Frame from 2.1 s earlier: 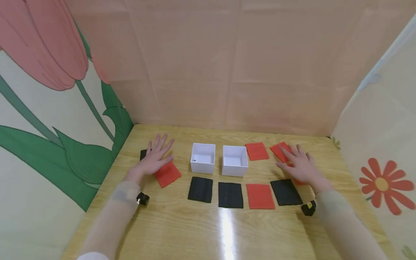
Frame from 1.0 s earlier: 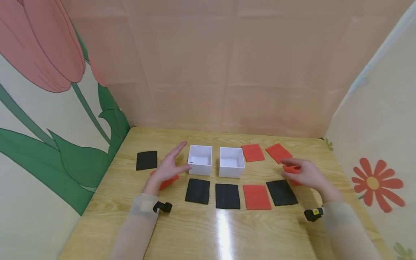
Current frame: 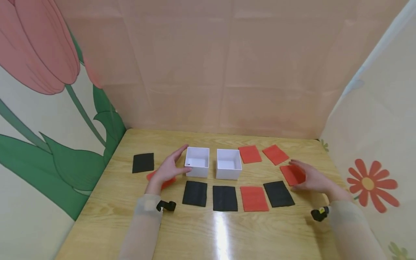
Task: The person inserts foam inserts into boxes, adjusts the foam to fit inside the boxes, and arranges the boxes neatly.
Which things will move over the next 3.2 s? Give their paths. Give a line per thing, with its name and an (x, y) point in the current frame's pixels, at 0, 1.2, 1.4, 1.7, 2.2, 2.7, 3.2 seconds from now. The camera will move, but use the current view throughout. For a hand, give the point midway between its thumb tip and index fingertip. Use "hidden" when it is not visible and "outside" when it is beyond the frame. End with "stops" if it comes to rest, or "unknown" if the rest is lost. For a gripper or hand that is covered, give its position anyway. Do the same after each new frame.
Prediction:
red foam square: (293, 175) (292, 174) (292, 174) (292, 174) (292, 175) (292, 173) (287, 167)

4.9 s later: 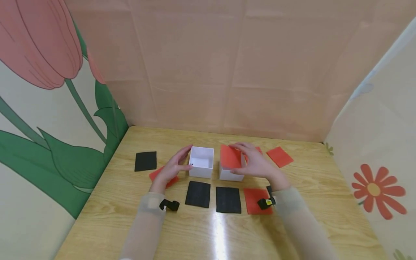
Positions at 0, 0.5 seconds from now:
red foam square: (231, 157) (215, 157)
right hand: (238, 158) (222, 158)

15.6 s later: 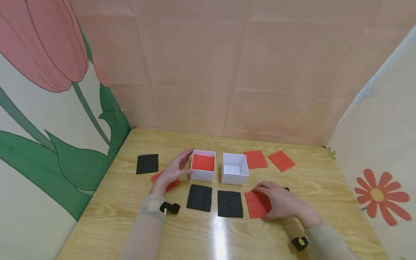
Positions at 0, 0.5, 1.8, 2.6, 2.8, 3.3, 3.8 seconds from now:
red foam square: (258, 204) (258, 202) (259, 191) (263, 185) (263, 181) (260, 173) (251, 171)
right hand: (264, 205) (264, 204) (266, 191) (270, 186) (272, 182) (270, 175) (260, 172)

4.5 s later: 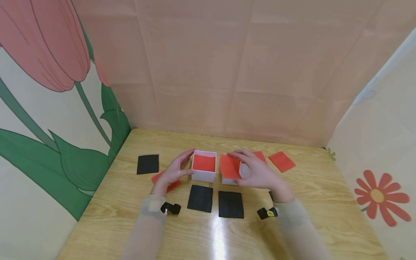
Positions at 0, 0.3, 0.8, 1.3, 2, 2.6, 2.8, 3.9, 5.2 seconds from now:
red foam square: (231, 168) (224, 165) (214, 162) (208, 160) (203, 159) stops
right hand: (239, 168) (232, 167) (223, 164) (215, 160) (210, 159) (210, 160) (210, 161) (204, 160) (218, 163)

